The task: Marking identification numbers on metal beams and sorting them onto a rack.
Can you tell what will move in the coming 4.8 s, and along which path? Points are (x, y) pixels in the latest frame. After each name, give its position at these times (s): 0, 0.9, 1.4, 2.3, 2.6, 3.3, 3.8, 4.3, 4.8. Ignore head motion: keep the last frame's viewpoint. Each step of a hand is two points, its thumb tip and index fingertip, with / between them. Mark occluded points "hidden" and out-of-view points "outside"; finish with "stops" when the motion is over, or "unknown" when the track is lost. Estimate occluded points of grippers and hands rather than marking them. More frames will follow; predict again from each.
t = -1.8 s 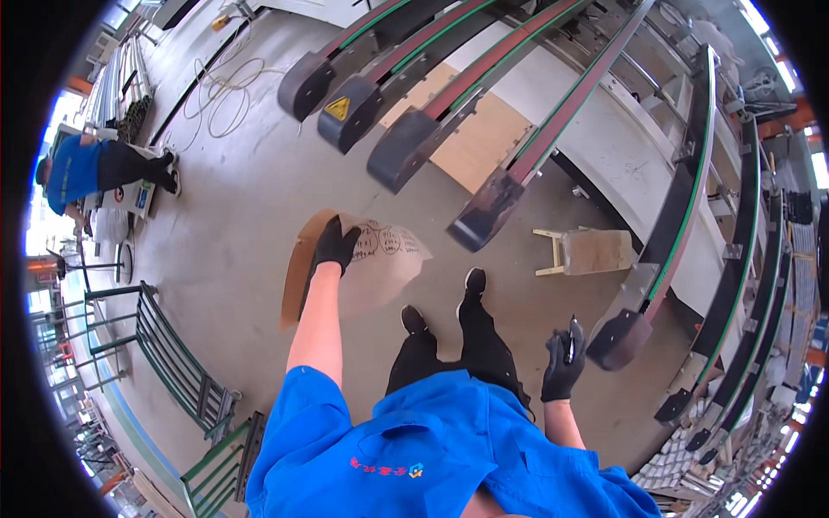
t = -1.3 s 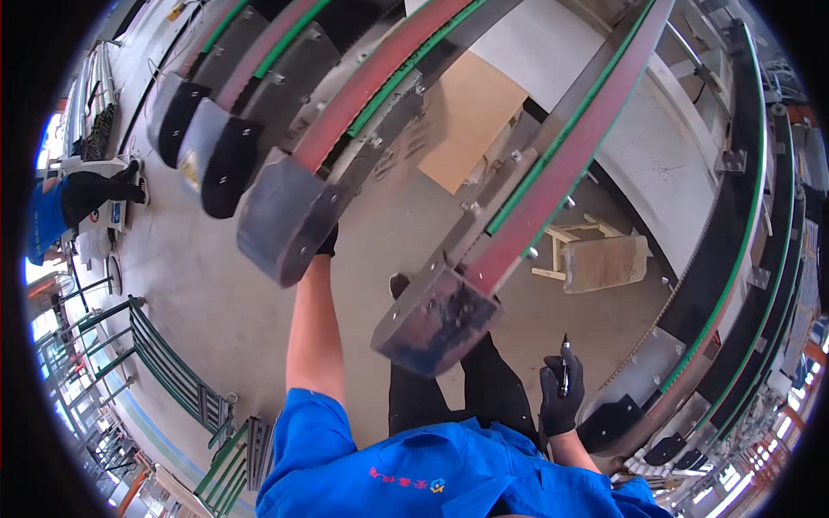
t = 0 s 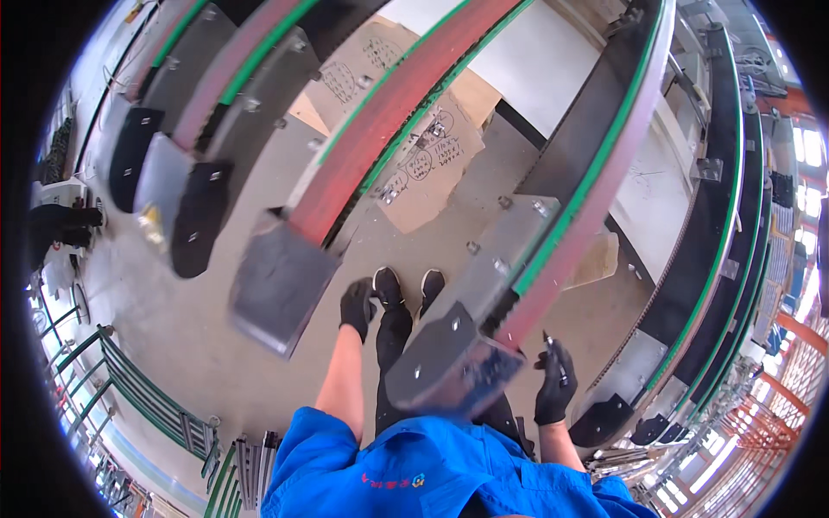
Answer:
black marker pen: (554, 359) (604, 509) outside outside outside (527, 473) (563, 374) (558, 371) (568, 377)
left hand: (370, 280)/(371, 278) (474, 509)/(483, 471) outside/(527, 503) outside outside (487, 502)/(493, 479) (527, 391)/(534, 376) (534, 389)/(528, 373) (542, 395)/(524, 380)
right hand: (553, 359)/(553, 341) (592, 516)/(603, 504) outside/(628, 514) outside outside (575, 485)/(592, 444) (635, 375)/(645, 376) (641, 383)/(633, 380) (645, 383)/(637, 379)

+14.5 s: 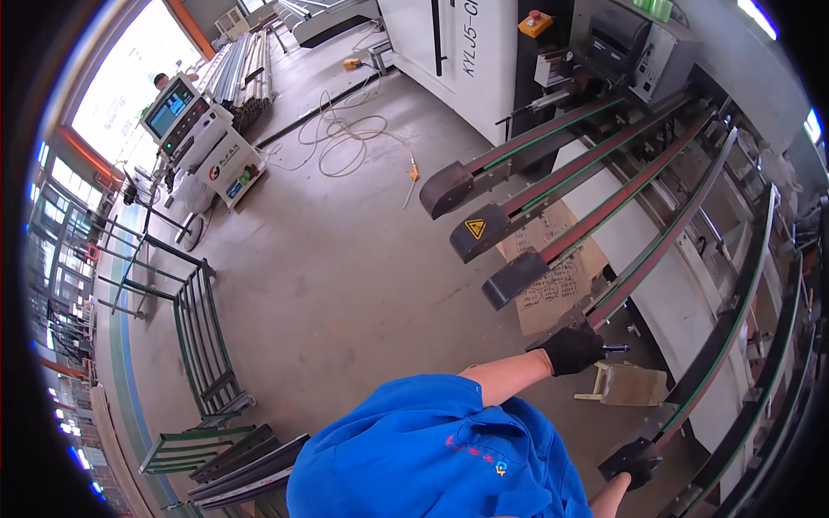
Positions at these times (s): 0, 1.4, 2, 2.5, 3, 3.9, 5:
black marker pen: (614, 348) (598, 317) (603, 313) (604, 312) (596, 320) (616, 345) (619, 346)
left hand: (599, 356)/(593, 348) (581, 331)/(579, 323) (587, 323)/(582, 318) (585, 327)/(582, 319) (585, 334)/(585, 326) (603, 354)/(603, 340) (606, 355)/(601, 346)

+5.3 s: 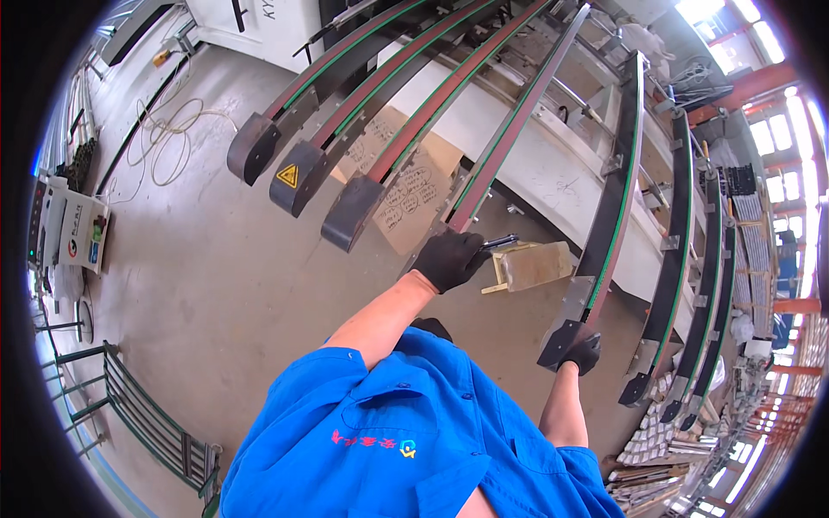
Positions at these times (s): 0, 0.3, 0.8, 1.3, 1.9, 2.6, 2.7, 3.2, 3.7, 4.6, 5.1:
black marker pen: (499, 242) (497, 240) (499, 240) (499, 241) (498, 241) (498, 243) (498, 242) (501, 240) (500, 241) (469, 210) (466, 201)
left hand: (485, 257)/(477, 247) (485, 254)/(476, 246) (487, 254)/(477, 247) (487, 254)/(477, 247) (485, 256)/(478, 245) (486, 256)/(476, 249) (486, 255)/(476, 249) (487, 255)/(480, 245) (488, 255)/(478, 248) (451, 234)/(447, 224) (448, 223)/(441, 215)

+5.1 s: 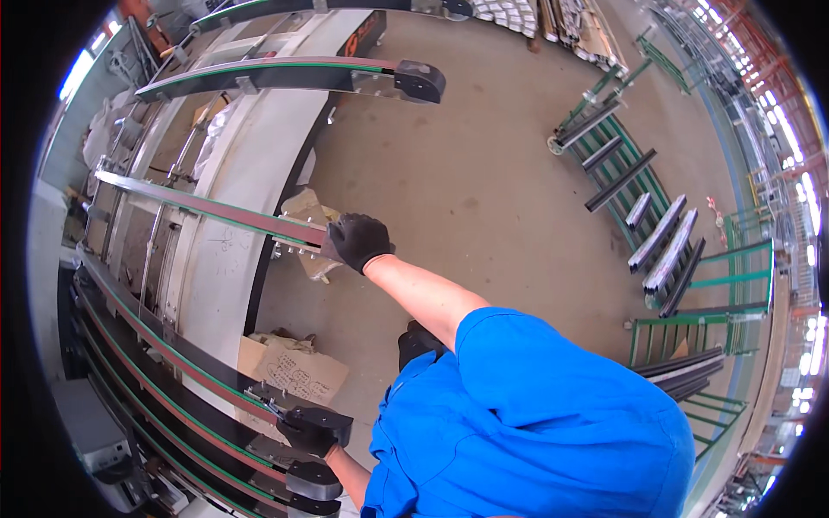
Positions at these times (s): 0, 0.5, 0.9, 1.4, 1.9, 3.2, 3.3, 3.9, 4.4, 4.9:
black marker pen: (264, 403) (288, 393) (276, 393) stops
left hand: (287, 415)/(285, 415) (302, 402)/(300, 406) (295, 398)/(287, 407) (289, 402)/(290, 410) stops
right hand: (333, 226)/(345, 229) (342, 218)/(352, 212) (346, 194)/(356, 187) (346, 189)/(359, 188) (348, 191)/(356, 187) (349, 187)/(356, 183) (349, 188)/(357, 183) (346, 190)/(355, 187) (344, 194)/(356, 190) (341, 195)/(355, 192)

